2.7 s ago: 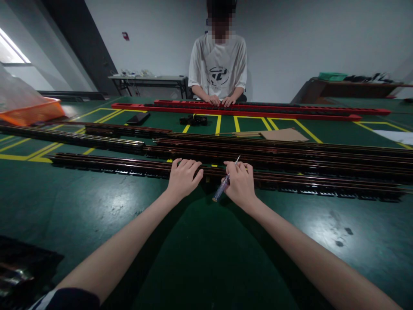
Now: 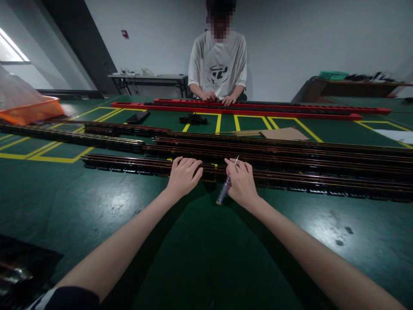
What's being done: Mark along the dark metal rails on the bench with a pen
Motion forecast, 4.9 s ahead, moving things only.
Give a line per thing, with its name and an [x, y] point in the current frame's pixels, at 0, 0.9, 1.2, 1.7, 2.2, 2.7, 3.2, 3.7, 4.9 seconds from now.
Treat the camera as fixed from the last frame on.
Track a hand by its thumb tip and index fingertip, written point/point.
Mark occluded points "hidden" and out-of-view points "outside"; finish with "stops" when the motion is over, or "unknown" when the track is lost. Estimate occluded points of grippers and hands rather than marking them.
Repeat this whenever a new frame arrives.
clear bluish pen: [226, 186] [224, 182] [228, 183] [225, 181] stops
long dark rail with copper strips: [240, 176] [247, 176] [251, 177] [251, 177] [259, 178] [258, 178] [265, 178] [267, 178] [274, 180]

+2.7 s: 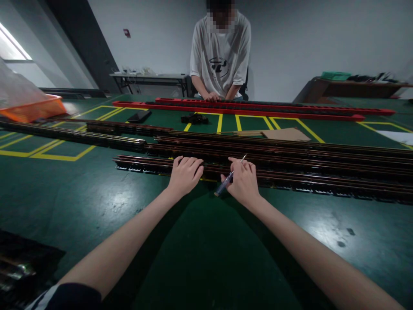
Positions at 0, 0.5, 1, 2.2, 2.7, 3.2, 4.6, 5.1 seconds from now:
clear bluish pen: [228, 180] [229, 177] [228, 179] [229, 179] [235, 176] [229, 179] [230, 180] [244, 177]
long dark rail with copper strips: [259, 178] [266, 178] [268, 178] [276, 180] [287, 180] [286, 180] [282, 178] [291, 180]
left hand: [202, 166]/[204, 162] [202, 166]/[205, 162] [202, 166]/[205, 162] [202, 165]/[203, 161] [201, 165]/[203, 161] [202, 165]/[203, 161] [179, 158]/[177, 149] [170, 163]/[168, 162]
right hand: [226, 174]/[227, 170] [237, 177]/[230, 166] [229, 175]/[228, 168] [230, 175]/[229, 171] [242, 177]/[235, 168] [231, 176]/[228, 169] [223, 172]/[230, 169] [234, 170]/[247, 169]

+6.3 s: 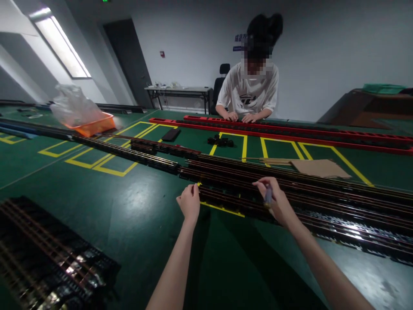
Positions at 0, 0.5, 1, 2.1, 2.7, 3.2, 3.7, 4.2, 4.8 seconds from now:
clear bluish pen: [268, 195] [234, 171] [223, 178] [224, 180] [223, 180] [225, 181] [226, 181] [227, 181] [236, 182]
long dark rail with copper strips: [302, 222] [292, 219] [290, 219] [292, 219] [291, 218] [291, 218] [292, 219] [293, 219] [296, 219]
right hand: [257, 184]/[257, 184] [219, 168]/[217, 176] [215, 177]/[213, 180] [216, 178]/[213, 185] [214, 180]/[213, 184] [217, 180]/[215, 183] [218, 179]/[215, 183] [219, 180]/[216, 183] [226, 181]/[224, 185]

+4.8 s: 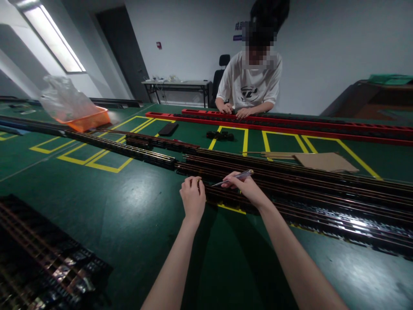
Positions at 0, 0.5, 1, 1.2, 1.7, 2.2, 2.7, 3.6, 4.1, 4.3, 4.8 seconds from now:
clear bluish pen: [236, 177] [239, 178] [241, 177] [241, 177] [242, 177] [242, 177] [244, 178] [256, 183] [261, 184] stops
long dark rail with copper strips: [302, 216] [302, 217] [302, 217] [302, 217] [301, 217] [302, 217] [304, 217] [308, 219] stops
left hand: [200, 182]/[201, 178] [201, 183]/[202, 180] [202, 183]/[203, 180] [201, 183]/[203, 181] [201, 183]/[203, 180] [201, 183]/[203, 181] [201, 183]/[203, 181] [201, 183]/[203, 181] [201, 183]/[203, 181] [201, 183]/[202, 181] [225, 192]/[227, 186]
right hand: [226, 177]/[224, 181] [230, 177]/[228, 182] [232, 176]/[230, 181] [232, 177]/[230, 182] [233, 177]/[231, 182] [232, 177]/[231, 182] [235, 177]/[232, 182] [248, 181]/[245, 186] [252, 182]/[248, 187] stops

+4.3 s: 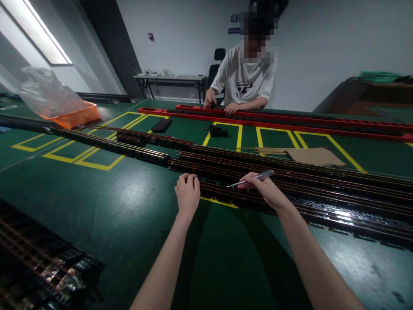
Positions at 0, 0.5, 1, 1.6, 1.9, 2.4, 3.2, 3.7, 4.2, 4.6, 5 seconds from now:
long dark rail with copper strips: [297, 212] [299, 212] [300, 212] [296, 212] [293, 211] [290, 210] stops
left hand: [195, 179]/[196, 177] [219, 187]/[220, 182] [218, 186]/[219, 187] [214, 185]/[215, 188] [207, 183]/[209, 186] [201, 181]/[203, 183] unknown

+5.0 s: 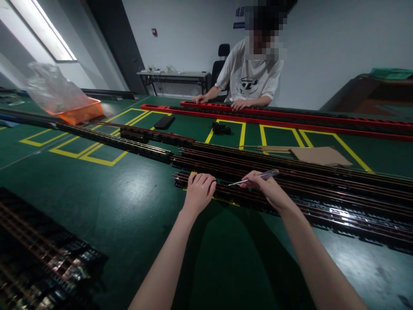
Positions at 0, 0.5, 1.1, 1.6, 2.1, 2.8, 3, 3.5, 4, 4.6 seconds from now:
long dark rail with copper strips: [290, 209] [290, 209] [290, 207] [287, 206] [284, 205] [284, 207] [284, 206] stops
left hand: [215, 182]/[217, 182] [219, 182]/[220, 186] [211, 179]/[212, 182] [204, 177]/[206, 179] [202, 176]/[204, 179] [219, 183]/[219, 186] [219, 182]/[219, 185] [214, 179]/[214, 183] [209, 177]/[209, 182] [206, 177]/[207, 182]

